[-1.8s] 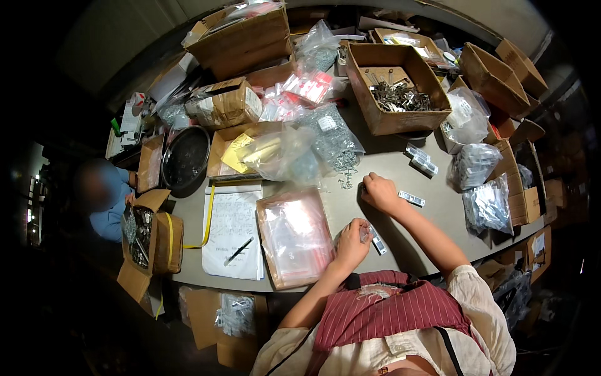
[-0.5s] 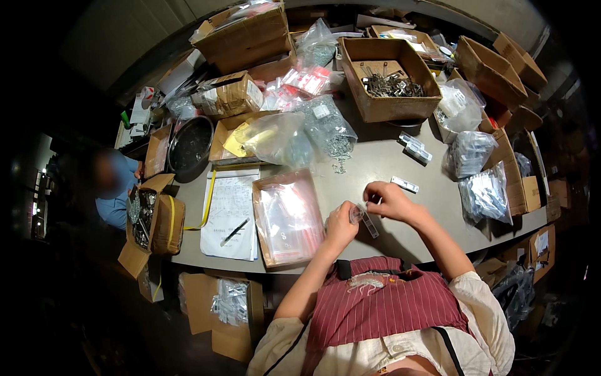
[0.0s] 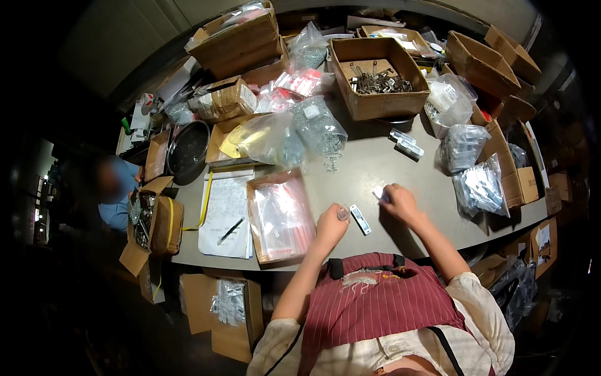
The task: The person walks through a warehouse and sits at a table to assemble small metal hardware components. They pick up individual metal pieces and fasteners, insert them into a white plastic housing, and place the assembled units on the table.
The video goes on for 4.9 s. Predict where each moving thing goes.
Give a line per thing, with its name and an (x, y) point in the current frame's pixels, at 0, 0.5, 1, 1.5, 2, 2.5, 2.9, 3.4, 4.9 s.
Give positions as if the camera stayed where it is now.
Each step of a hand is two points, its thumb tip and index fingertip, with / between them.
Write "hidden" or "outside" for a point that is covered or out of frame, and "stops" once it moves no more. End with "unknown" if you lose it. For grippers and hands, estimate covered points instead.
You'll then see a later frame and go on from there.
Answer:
small clear zip bag: (343, 214) (348, 221) (359, 223) (366, 237) (362, 236) (361, 203) (362, 209) (346, 223) hidden
silver metal hinge piece: (361, 219) (361, 211) (368, 225) (364, 211) (361, 216) (361, 199) (365, 207) hidden hidden
silver metal hinge piece: (381, 195) (367, 208) (367, 220) (368, 209) (366, 213) (368, 195) (367, 201) hidden hidden
left hand: (347, 217)/(342, 214) (353, 223)/(349, 219) (359, 225)/(358, 216) (378, 220)/(381, 222) (375, 220)/(384, 209) (366, 204)/(368, 191) (352, 195)/(356, 191) (341, 215)/(339, 215) (321, 213)/(322, 207)
right hand: (382, 202)/(387, 195) (369, 223)/(372, 208) (374, 230)/(369, 220) (370, 196)/(362, 184) (374, 214)/(360, 202) (379, 193)/(379, 188) (376, 199)/(377, 192) (355, 217)/(353, 209) (346, 220)/(338, 210)

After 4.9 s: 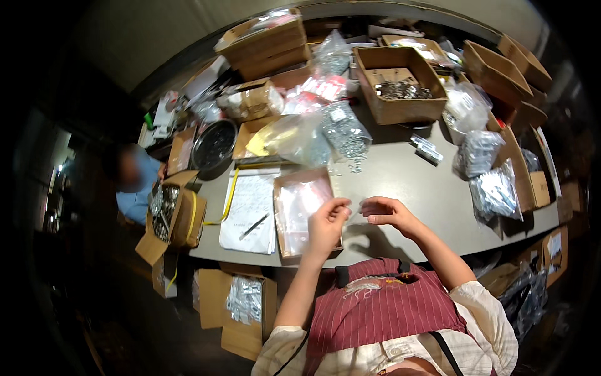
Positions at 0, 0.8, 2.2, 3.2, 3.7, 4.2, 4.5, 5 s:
small clear zip bag: (355, 211) (386, 217) (369, 214) (367, 212) (381, 218) (390, 216) (384, 215) (382, 215)
left hand: (347, 210)/(348, 205) (381, 219)/(373, 210) (374, 216)/(371, 209) (372, 213)/(369, 207) (385, 221)/(384, 213) (395, 220)/(393, 212) (391, 214)/(388, 209) (388, 215)/(384, 208)
right hand: (370, 218)/(362, 208) (406, 213)/(393, 200) (405, 187)/(396, 179) (405, 200)/(401, 195) (405, 205)/(403, 199) (400, 210)/(396, 206) (407, 205)/(413, 200) (397, 203)/(399, 197)

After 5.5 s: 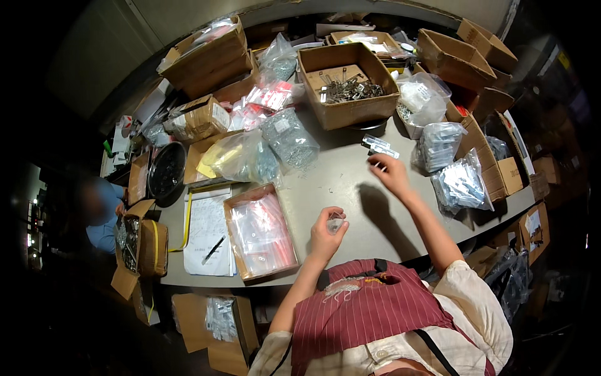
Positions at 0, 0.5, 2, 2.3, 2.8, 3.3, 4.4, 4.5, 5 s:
small clear zip bag: (335, 223) (334, 224) (369, 206) (366, 210) (357, 209) (361, 223) (352, 235) (348, 236) (349, 204)
pair of silver metal hinge pieces: hidden hidden (384, 207) (382, 214) (378, 209) (372, 221) (351, 224) (348, 233) (350, 202)
stack of silver metal hinge pieces: (380, 148) (376, 159) (368, 176) stops
left hand: (346, 223)/(339, 212) (344, 224)/(339, 217) (382, 209)/(373, 207) (378, 212)/(371, 210) (371, 211)/(364, 208) (369, 236)/(372, 226) (362, 214)/(372, 202) (361, 219)/(371, 204) (348, 206)/(349, 191)
right hand: (370, 170)/(370, 162) (380, 176)/(385, 170) (382, 220)/(384, 215) (385, 212)/(383, 214) (377, 220)/(376, 222) (390, 224)/(389, 216) (362, 205)/(353, 196) (364, 214)/(351, 205) (358, 200)/(361, 192)

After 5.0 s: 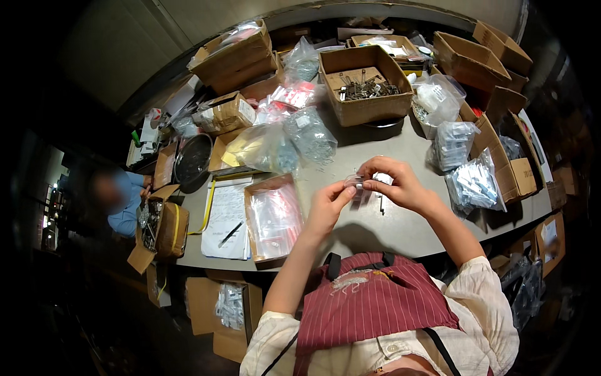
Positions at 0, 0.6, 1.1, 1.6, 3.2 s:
small clear zip bag: (358, 191) (323, 214) (257, 277) (212, 306) hidden
pair of silver metal hinge pieces: (359, 189) (298, 242) (257, 277) (212, 306) hidden
small clear zip bag: hidden hidden hidden (300, 223) (368, 229)
left hand: (357, 193)/(360, 180) (313, 210)/(311, 209) (237, 278)/(237, 277) (200, 316)/(200, 314) (366, 220)/(356, 222)
right hand: (365, 186)/(369, 179) (323, 217)/(322, 205) (277, 255)/(273, 248) (298, 219)/(297, 211) (377, 232)/(374, 229)

